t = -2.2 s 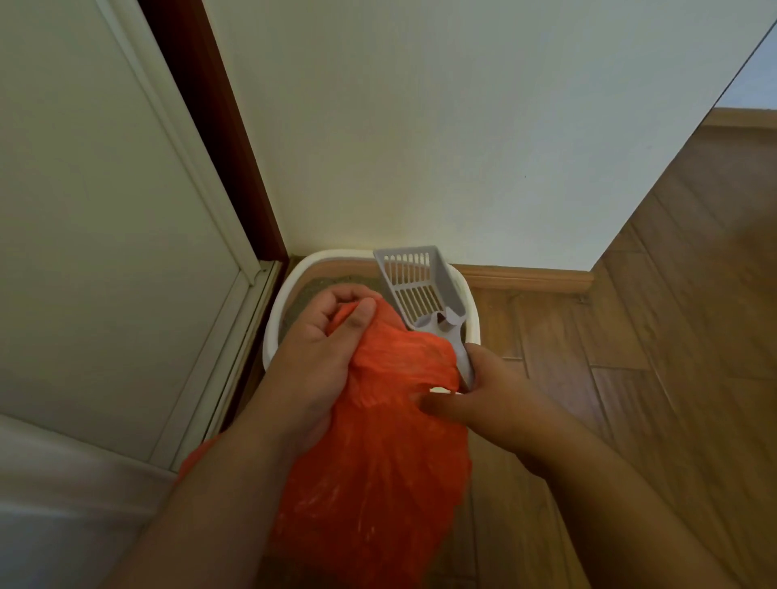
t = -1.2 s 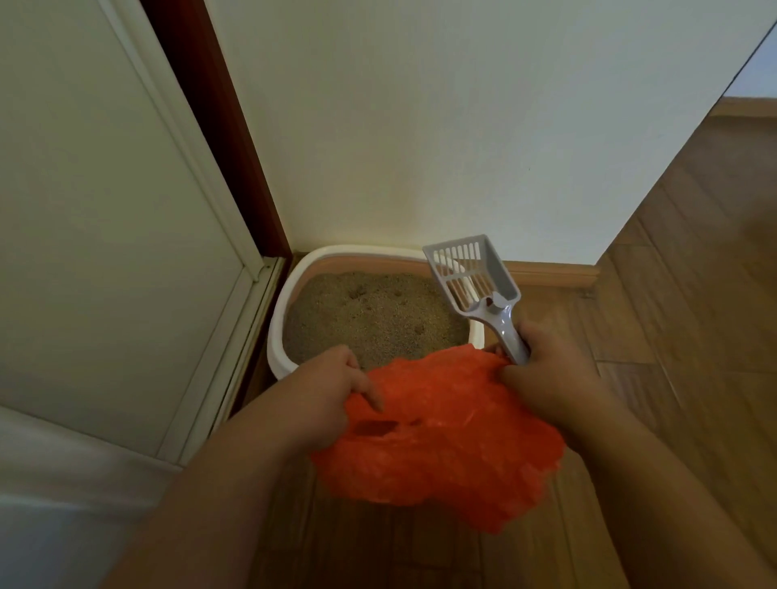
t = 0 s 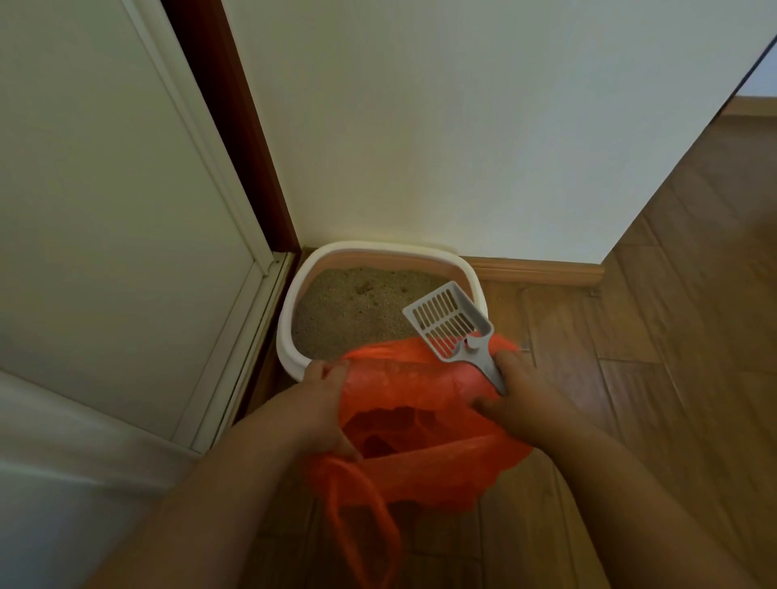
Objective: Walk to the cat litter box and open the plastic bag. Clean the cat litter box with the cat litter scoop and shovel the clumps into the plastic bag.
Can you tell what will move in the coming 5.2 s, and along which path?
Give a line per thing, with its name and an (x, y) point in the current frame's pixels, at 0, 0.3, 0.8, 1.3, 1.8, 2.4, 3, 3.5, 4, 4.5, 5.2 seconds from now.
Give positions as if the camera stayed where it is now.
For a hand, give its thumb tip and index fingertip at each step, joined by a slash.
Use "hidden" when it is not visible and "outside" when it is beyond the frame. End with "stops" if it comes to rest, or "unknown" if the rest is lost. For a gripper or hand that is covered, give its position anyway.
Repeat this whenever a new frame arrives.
red plastic bag: (413, 431) (413, 420) (412, 462) (415, 466) (397, 468) (377, 444) (404, 446) (393, 441) (386, 431) (393, 427) (385, 415)
grey slotted litter scoop: (456, 332) (462, 339) (438, 363) (443, 393) (450, 377) (438, 362) (470, 348) (457, 320) (396, 278) (404, 303) (391, 304)
left hand: (358, 461)/(351, 357) (320, 391)/(336, 370) (343, 488)/(355, 379) (337, 435)/(365, 366) (365, 441)/(356, 361) (360, 404)/(332, 340) (335, 469)/(332, 368) (311, 448)/(325, 367) (323, 374)/(335, 333) (327, 401)/(322, 333) (325, 394)/(320, 325)
right hand: (467, 399)/(478, 351) (484, 404)/(490, 356) (462, 443)/(458, 393) (479, 463)/(465, 420) (469, 465)/(460, 417) (463, 440)/(455, 406) (506, 415)/(490, 387) (473, 364)/(486, 365) (415, 296)/(417, 292) (422, 313)/(426, 311) (412, 314)/(415, 313)

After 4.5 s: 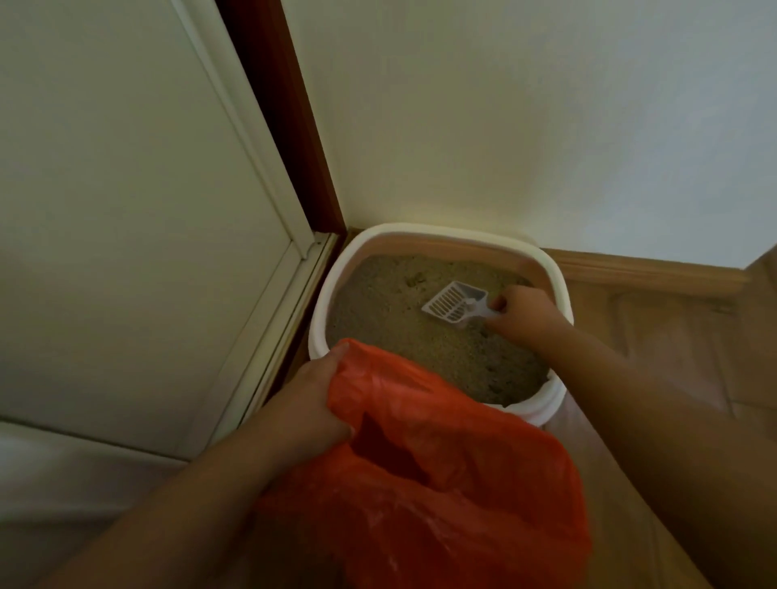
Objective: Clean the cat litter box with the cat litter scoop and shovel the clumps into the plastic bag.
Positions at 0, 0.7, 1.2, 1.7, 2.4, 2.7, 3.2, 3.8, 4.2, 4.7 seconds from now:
red plastic bag: (437, 480) (428, 460) (426, 450) (401, 438) (422, 452) (417, 459) (410, 464) (405, 468) (396, 471) (398, 468)
grey slotted litter scoop: (463, 305) (446, 304) (438, 295) (413, 286) (420, 282) (420, 282) (408, 302) (394, 393) (396, 412) (405, 368)
left hand: (353, 431)/(355, 339) (353, 419)/(354, 329) (352, 411)/(353, 325) (349, 407)/(349, 320) (347, 410)/(347, 319) (342, 416)/(337, 322) (334, 426)/(333, 332) (329, 422)/(319, 326) (325, 417)/(325, 323) (320, 417)/(315, 321)
right hand: (485, 320)/(492, 317) (471, 318)/(476, 317) (441, 297)/(465, 302) (430, 295)/(433, 304) (453, 304)/(457, 299) (455, 306)/(459, 300) (473, 309)/(462, 297) (444, 358)/(424, 348) (431, 367)/(413, 368) (461, 334)/(444, 325)

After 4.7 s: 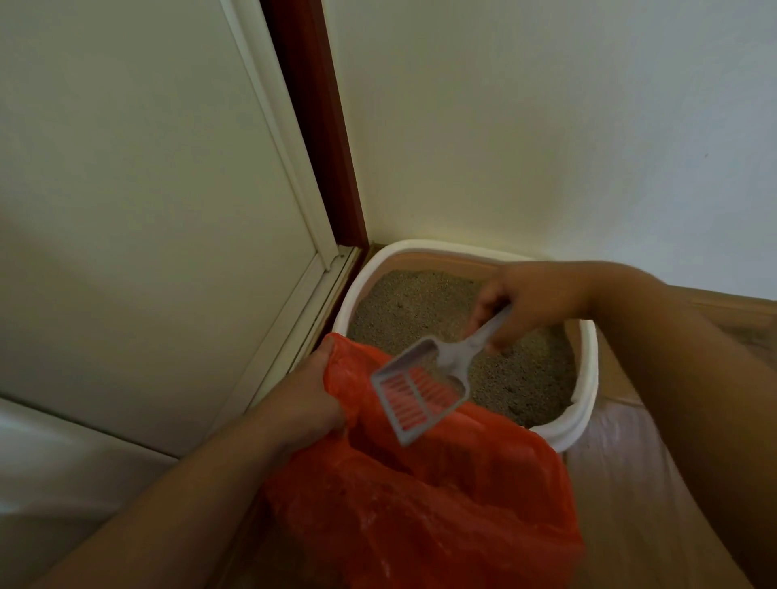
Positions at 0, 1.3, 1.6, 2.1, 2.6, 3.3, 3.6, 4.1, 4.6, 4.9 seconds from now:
red plastic bag: (419, 483) (425, 478) (425, 476) (424, 472) (426, 462) (423, 444) (423, 458) (418, 471) (432, 471) (427, 462)
grey slotted litter scoop: (430, 380) (533, 352) (524, 349) (510, 334) (493, 317) (472, 289) (473, 286) (451, 302) (460, 300) (463, 348)
left hand: (342, 425)/(340, 329) (358, 430)/(355, 337) (358, 429)/(354, 336) (355, 431)/(350, 333) (356, 428)/(348, 329) (356, 422)/(356, 329) (354, 429)/(351, 331) (344, 428)/(349, 331) (373, 395)/(368, 317) (369, 372)/(406, 298)
right hand: (488, 348)/(471, 339) (560, 348)/(573, 344) (545, 353)/(562, 356) (528, 349)/(534, 355) (511, 328)/(514, 338) (484, 321)/(490, 318) (495, 323)/(502, 316) (495, 333)/(497, 322) (520, 324)/(514, 311) (528, 353)/(518, 339)

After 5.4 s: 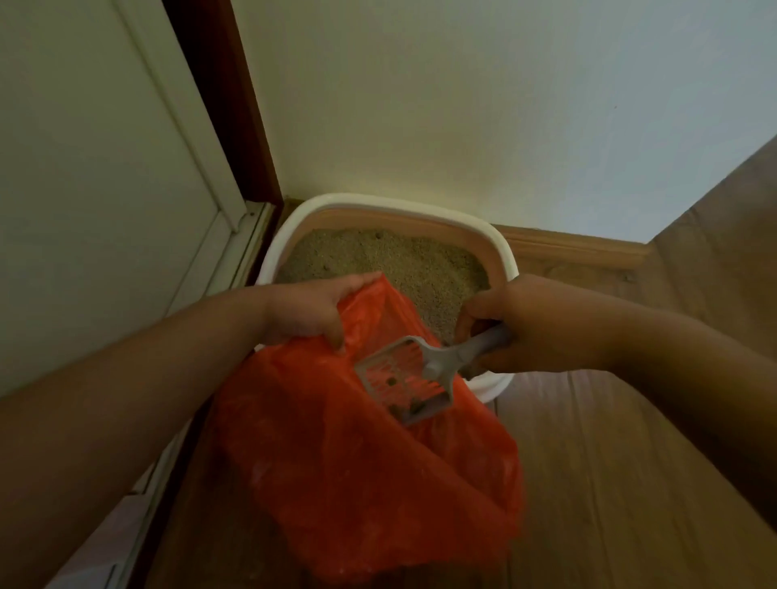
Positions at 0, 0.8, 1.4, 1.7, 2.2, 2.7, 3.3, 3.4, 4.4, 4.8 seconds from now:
red plastic bag: (364, 443) (351, 431) (358, 425) (359, 426) (353, 434) (354, 429) (349, 428) (349, 428) (370, 428) (364, 429)
grey slotted litter scoop: (416, 374) (463, 317) (478, 333) (473, 346) (442, 350) (374, 347) (334, 337) (332, 332) (440, 278) (434, 292)
left hand: (336, 358)/(385, 277) (295, 362)/(352, 321) (298, 365)/(353, 327) (293, 370)/(350, 331) (279, 368)/(336, 356) (275, 370)/(329, 366) (276, 378)/(329, 372) (278, 374)/(331, 367) (316, 352)/(349, 290) (298, 357)/(336, 292)
right hand: (476, 364)/(465, 347) (512, 295)/(497, 285) (507, 302)/(492, 304) (500, 327)/(492, 323) (471, 344)/(468, 337) (401, 359)/(400, 351) (368, 349)/(366, 338) (371, 346)/(369, 334) (490, 311)/(489, 298) (484, 320)/(482, 306)

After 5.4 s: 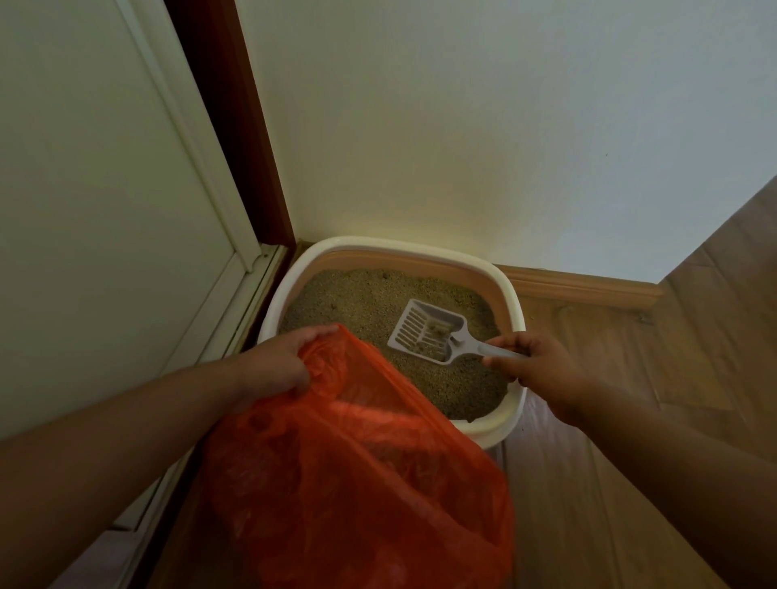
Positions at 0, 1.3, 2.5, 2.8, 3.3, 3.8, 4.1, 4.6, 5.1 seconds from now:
grey slotted litter scoop: (437, 335) (414, 426) (416, 439) (409, 389) (437, 335) (477, 322) (490, 334) (488, 371) (477, 363)
left hand: (299, 393)/(341, 327) (318, 409)/(346, 316) (316, 407)/(352, 320) (310, 396)/(350, 350) (306, 398)/(340, 381) (305, 402)/(333, 392) (310, 400)/(337, 392) stops
right hand: (489, 363)/(485, 351) (472, 403)/(458, 390) (464, 409)/(445, 400) (478, 372)/(466, 358) (478, 350)/(477, 340) (494, 321)/(512, 328) (514, 330)/(531, 331) (503, 352)/(505, 335) (504, 366)/(512, 362)

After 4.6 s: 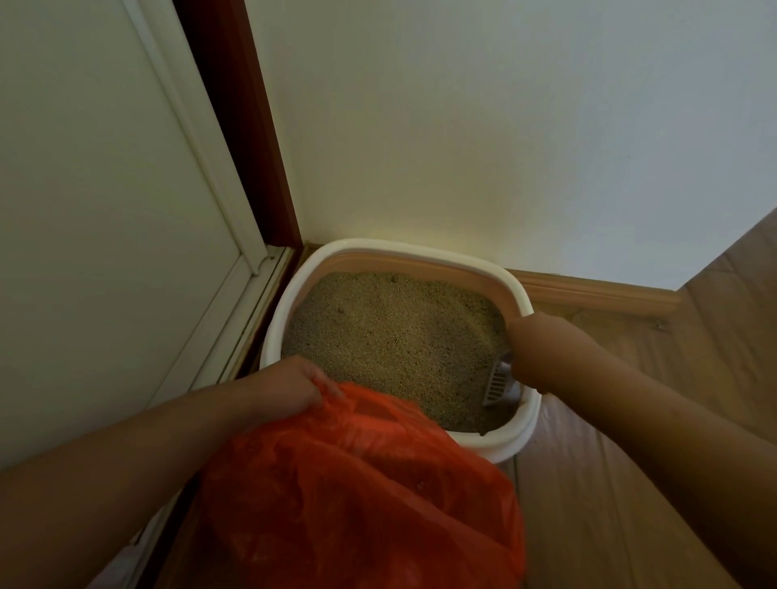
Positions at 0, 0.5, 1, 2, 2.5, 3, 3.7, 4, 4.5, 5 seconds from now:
red plastic bag: (362, 495) (362, 491) (362, 468) (341, 441) (351, 455) (339, 454) (355, 461) (362, 468) (364, 481) (366, 514)
grey slotted litter scoop: (501, 383) (489, 372) (463, 322) (377, 291) (396, 328) (361, 318) (385, 295) (390, 312) (411, 323) (435, 364)
left hand: (314, 413)/(347, 407) (314, 415)/(347, 407) (318, 388)/(346, 369) (305, 394)/(334, 373) (306, 398)/(335, 377) (304, 397)/(332, 376) (306, 399)/(332, 377) (306, 405)/(337, 386) (295, 418)/(330, 397) (283, 449)/(322, 453)
right hand: (519, 363)/(520, 345) (517, 377)/(526, 372) (497, 333)/(498, 331) (400, 317)/(403, 314) (432, 330)/(434, 338) (378, 321)/(383, 334) (420, 328)/(424, 315) (431, 340)/(433, 329) (459, 340)/(458, 329) (486, 364)/(479, 353)

